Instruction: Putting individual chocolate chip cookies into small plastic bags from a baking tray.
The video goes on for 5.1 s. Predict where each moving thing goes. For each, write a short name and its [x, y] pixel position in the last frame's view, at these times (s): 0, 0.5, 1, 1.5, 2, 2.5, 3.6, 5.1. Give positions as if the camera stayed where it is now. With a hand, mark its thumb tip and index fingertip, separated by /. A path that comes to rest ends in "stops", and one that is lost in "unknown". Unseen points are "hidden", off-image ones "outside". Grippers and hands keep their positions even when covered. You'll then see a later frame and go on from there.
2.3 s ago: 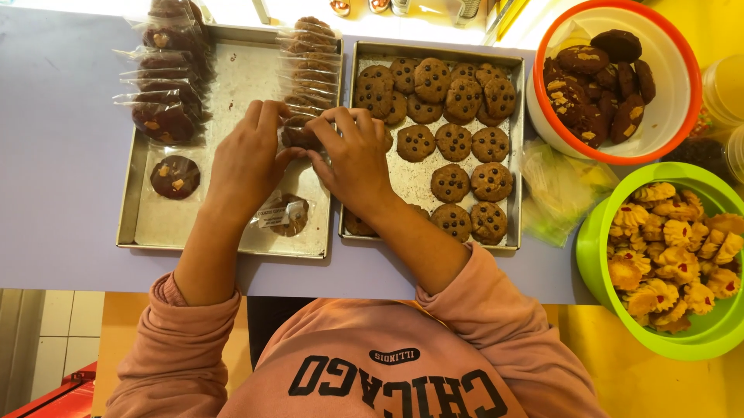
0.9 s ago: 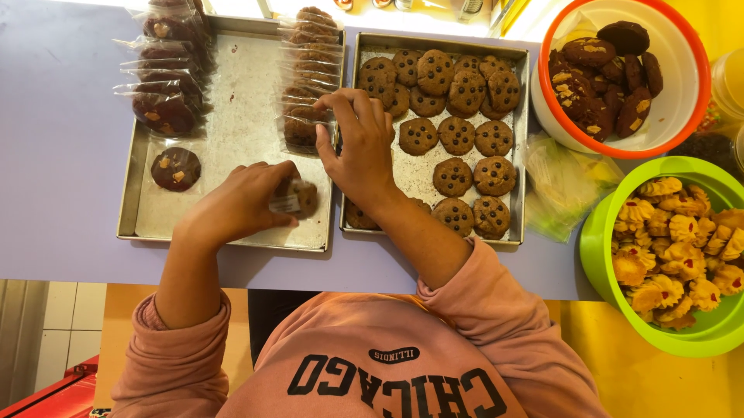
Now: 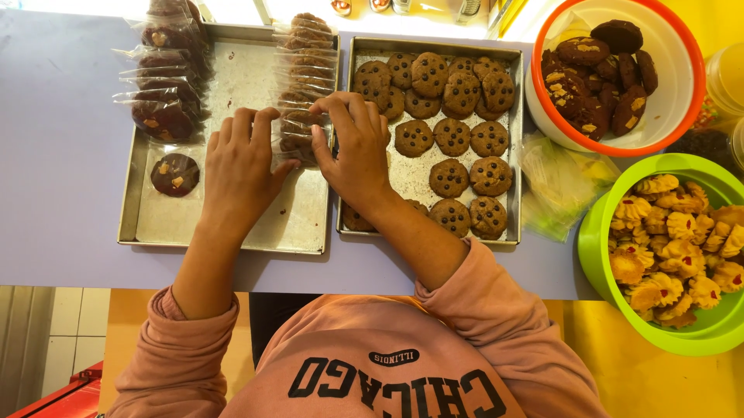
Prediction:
bagged chocolate chip cookie: [299, 142] [299, 142] [299, 142] [299, 142] [299, 142] [299, 142] [302, 132] [262, 180]
bagged chocolate chip cookie: [299, 154] [300, 159] [301, 166] [302, 174] stops
small clear plastic bag with label: hidden hidden [535, 170] [542, 174] [594, 165] [610, 171] stops
left hand: [294, 165]/[275, 117] [382, 154]/[381, 134] [352, 162]/[352, 145] [279, 222]/[286, 182] [298, 200]/[301, 166] [308, 205]/[305, 166] [295, 163]/[286, 162] [249, 163]/[277, 159]
right hand: [315, 127]/[313, 112] [488, 134]/[494, 116] [512, 190]/[545, 159] [560, 186]/[549, 163] [603, 175]/[607, 153] [617, 182]/[619, 164] stops

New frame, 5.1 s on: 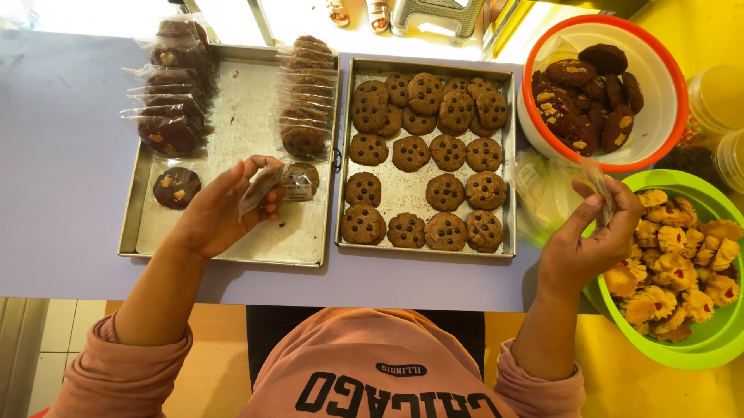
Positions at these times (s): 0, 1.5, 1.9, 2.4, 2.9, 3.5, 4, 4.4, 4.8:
bagged chocolate chip cookie: [262, 189] [290, 158] [300, 148] stops
bagged chocolate chip cookie: [299, 181] [299, 181] [299, 189] [306, 164] [307, 163] [298, 156] stops
small clear plastic bag with label: [598, 188] [591, 186] [592, 187] [593, 189] [605, 190] [502, 140] [409, 134] [394, 150] [405, 150]
left hand: [250, 174]/[277, 171] [304, 217]/[287, 173] [302, 226]/[286, 177] [310, 176]/[297, 138] [314, 187]/[305, 127] [415, 189]/[405, 116] [380, 105]/[392, 100] [396, 127]/[405, 114] [414, 151]/[410, 137]
right hand: [602, 198]/[604, 182] [595, 192]/[597, 178] [595, 194]/[598, 180] [596, 197]/[599, 180] [611, 198]/[616, 187] [532, 140]/[544, 126] [415, 143]/[417, 144] [446, 139]/[416, 140] [418, 135]/[423, 133]

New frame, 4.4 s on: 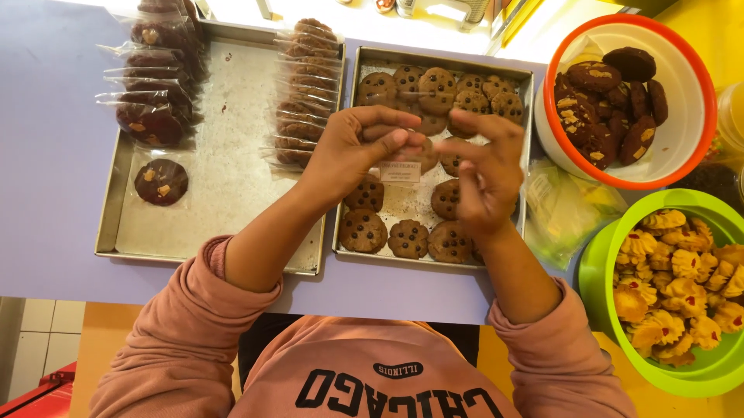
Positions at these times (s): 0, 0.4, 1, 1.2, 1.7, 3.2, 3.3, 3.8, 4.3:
small clear plastic bag with label: [407, 160] [419, 161] [418, 150] [416, 150] [415, 149] [417, 130] stops
left hand: [411, 135]/[421, 120] [429, 162]/[425, 146] [430, 178]/[434, 139] [431, 178]/[435, 137] [426, 165]/[430, 122] [421, 145]/[429, 110] [428, 153]/[435, 111] [421, 155]/[435, 125] [421, 148]/[436, 127]
right hand: [466, 153]/[434, 153] [436, 146]/[441, 144] [437, 148]/[429, 152] [436, 147]/[423, 142] [437, 147]/[429, 141] [441, 151]/[433, 131] [438, 151]/[429, 136] [434, 152]/[426, 141] [433, 152]/[425, 142]

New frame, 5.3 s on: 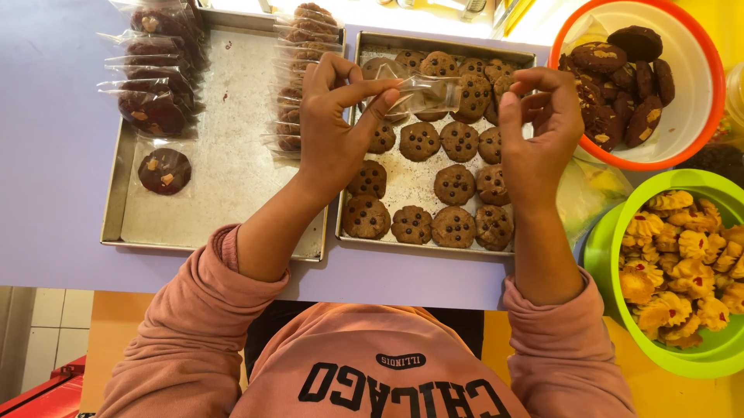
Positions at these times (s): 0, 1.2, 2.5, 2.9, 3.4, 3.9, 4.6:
small clear plastic bag with label: [418, 95] [421, 103] [414, 113] [413, 115] [413, 105] [413, 104] [410, 119]
chocolate chip cookie: [453, 228] [460, 180] [455, 121] [456, 117] [456, 113] [456, 114] [439, 121]
left hand: [397, 93]/[399, 78] [406, 106]/[410, 90] [414, 115]/[419, 97] [413, 115]/[420, 103] [410, 110]/[419, 98] [409, 110]/[418, 101] [419, 128]/[384, 43]
right hand: [504, 97]/[511, 87] [467, 190]/[466, 175] [458, 129]/[461, 131] [460, 126]/[463, 127] [462, 127]/[464, 130] [463, 127]/[463, 132] [458, 133]/[453, 133]

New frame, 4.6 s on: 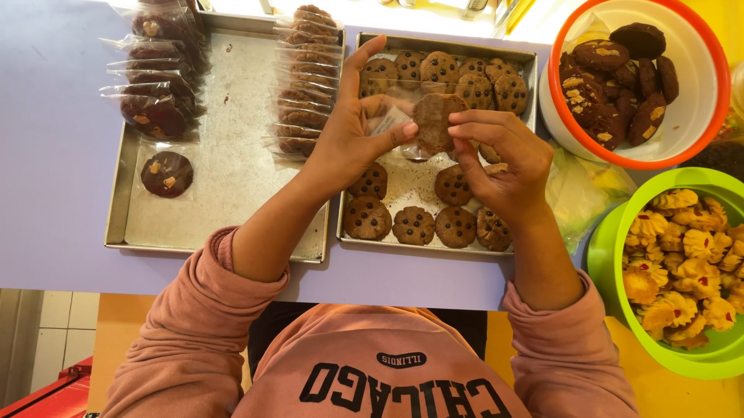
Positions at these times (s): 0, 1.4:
chocolate chip cookie: [438, 122] [402, 131]
left hand: [419, 129]/[383, 44] [402, 117]/[400, 94]
right hand: [457, 134]/[453, 134] [515, 116]/[509, 102]

